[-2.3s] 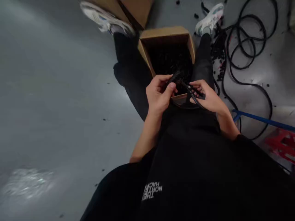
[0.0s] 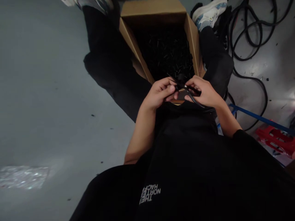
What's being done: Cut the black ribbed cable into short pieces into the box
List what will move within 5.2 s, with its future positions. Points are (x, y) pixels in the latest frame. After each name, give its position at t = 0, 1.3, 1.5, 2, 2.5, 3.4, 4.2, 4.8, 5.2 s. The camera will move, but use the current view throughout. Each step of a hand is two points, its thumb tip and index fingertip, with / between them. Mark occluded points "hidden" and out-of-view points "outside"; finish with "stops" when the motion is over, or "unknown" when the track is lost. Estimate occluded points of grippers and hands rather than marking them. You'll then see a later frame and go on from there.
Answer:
black ribbed cable: (175, 86) (116, 49) (155, 71) (163, 77) (163, 76) (176, 88) (161, 81) (173, 81) (163, 81)
black scissors with orange tab: (190, 91) (173, 98) (180, 90) (178, 89) (176, 87) (184, 94) (180, 92) (184, 90) (179, 89)
left hand: (175, 88)/(173, 89) (132, 68)/(129, 49) (157, 77)/(152, 67) (163, 81)/(159, 78) (166, 79)/(163, 74) (175, 90)/(173, 92) (172, 79)/(172, 75) (174, 84)/(172, 84) (169, 82)/(163, 84)
right hand: (185, 99)/(185, 89) (164, 101)/(164, 94) (173, 96)/(173, 85) (170, 94)/(169, 81) (165, 94)/(171, 83) (175, 97)/(177, 88) (172, 95)/(171, 85) (170, 96)/(175, 75) (173, 93)/(176, 88)

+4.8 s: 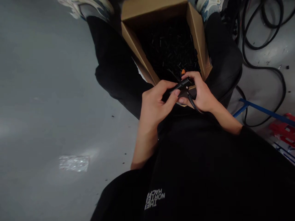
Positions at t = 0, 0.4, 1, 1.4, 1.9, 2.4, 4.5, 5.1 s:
black ribbed cable: (177, 87) (167, 88) (166, 92) (165, 88) (147, 89) (151, 104) hidden (170, 117)
black scissors with orange tab: (189, 93) (184, 92) (187, 92) (182, 94) (173, 92) (178, 103) (210, 125) (196, 125)
left hand: (178, 90)/(177, 89) (173, 88)/(168, 90) (170, 92)/(168, 89) (174, 88)/(167, 82) (154, 85)/(152, 89) (162, 100)/(160, 98) unknown
right hand: (175, 101)/(179, 78) (178, 98)/(181, 91) (180, 96)/(184, 95) (173, 100)/(174, 88) (178, 98)/(175, 86) (180, 110)/(180, 96) (200, 135)/(202, 117) (185, 135)/(190, 118)

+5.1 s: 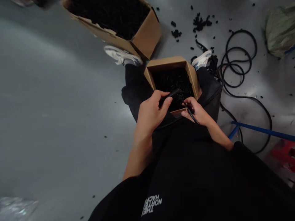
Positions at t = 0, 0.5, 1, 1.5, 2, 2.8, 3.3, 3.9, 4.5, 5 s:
black ribbed cable: (170, 96) (174, 98) (178, 101) (174, 104) (168, 98) (173, 97) (174, 104) (162, 99) (174, 96) (173, 102)
left hand: (169, 99)/(168, 96) (172, 101)/(170, 98) (176, 104)/(175, 101) (171, 106)/(172, 104) (169, 102)/(168, 94) (173, 101)/(172, 98) (176, 105)/(175, 103) (169, 98)/(167, 97) (173, 101)/(171, 97) (174, 105)/(173, 101)

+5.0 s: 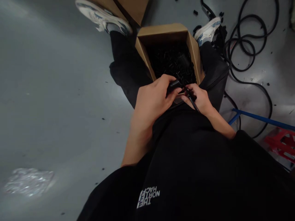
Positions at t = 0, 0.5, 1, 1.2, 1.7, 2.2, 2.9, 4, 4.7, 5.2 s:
black ribbed cable: (173, 85) (163, 79) (173, 84) (171, 84) (171, 89) (177, 89) (168, 85) (172, 86) (165, 91) (161, 82)
left hand: (174, 90)/(174, 84) (169, 84)/(165, 78) (174, 88)/(171, 82) (174, 88)/(170, 83) (176, 92)/(172, 88) (176, 92)/(175, 91) (173, 87)/(172, 82) (180, 89)/(173, 85) (174, 92)/(169, 90) (169, 84)/(164, 78)
right hand: (179, 97)/(182, 90) (183, 96)/(184, 91) (181, 99)/(183, 92) (180, 98)/(183, 92) (180, 99)/(184, 93) (180, 98)/(184, 92) (182, 101)/(183, 94) (181, 100)/(183, 92) (182, 101)/(180, 92) (186, 99)/(182, 91)

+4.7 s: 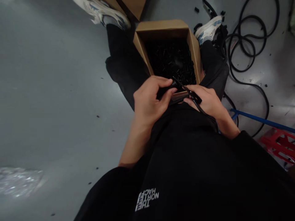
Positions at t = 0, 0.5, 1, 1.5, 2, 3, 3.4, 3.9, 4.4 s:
black ribbed cable: (167, 88) (162, 79) (173, 88) (175, 85) (172, 81) (168, 79) (167, 84) (170, 87) (174, 89)
black scissors with orange tab: (191, 95) (192, 94) (192, 98) (192, 95) (186, 92) (182, 86) (186, 89) (188, 91) (189, 91)
left hand: (176, 89)/(170, 87) (171, 82)/(166, 75) (171, 86)/(175, 86) (179, 88)/(174, 83) (177, 81)/(174, 82) (172, 77)/(171, 80) (175, 80)/(172, 86) (180, 86)/(174, 86) (180, 88)/(174, 87)
right hand: (184, 100)/(181, 90) (187, 97)/(183, 89) (187, 101)/(182, 94) (186, 97)/(183, 89) (177, 91)/(175, 83) (174, 89)/(175, 84) (177, 95)/(180, 91) (180, 97)/(181, 93) (181, 95)/(182, 91)

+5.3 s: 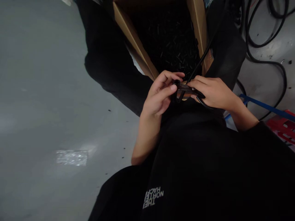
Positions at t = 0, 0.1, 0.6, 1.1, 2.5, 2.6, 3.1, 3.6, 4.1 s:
black ribbed cable: (176, 90) (176, 87) (187, 93) (182, 101) (172, 87) (171, 86) (180, 88) (187, 101) (180, 98)
black scissors with orange tab: (194, 91) (194, 90) (199, 95) (193, 102) (200, 86) (201, 90) (199, 92) (200, 102) (195, 103)
left hand: (177, 84)/(177, 81) (174, 83)/(176, 78) (187, 98)/(179, 93) (183, 107)/(172, 102) (168, 82)/(173, 82) (167, 81)/(172, 81) (175, 83)/(176, 80) (183, 104)/(180, 102) (175, 103)/(173, 99)
right hand: (193, 94)/(186, 88) (194, 94)/(188, 87) (192, 98)/(189, 91) (197, 102)/(185, 92) (197, 94)/(191, 86) (198, 95)/(193, 88) (198, 94)/(194, 89) (197, 101)/(191, 96) (197, 101)/(189, 96)

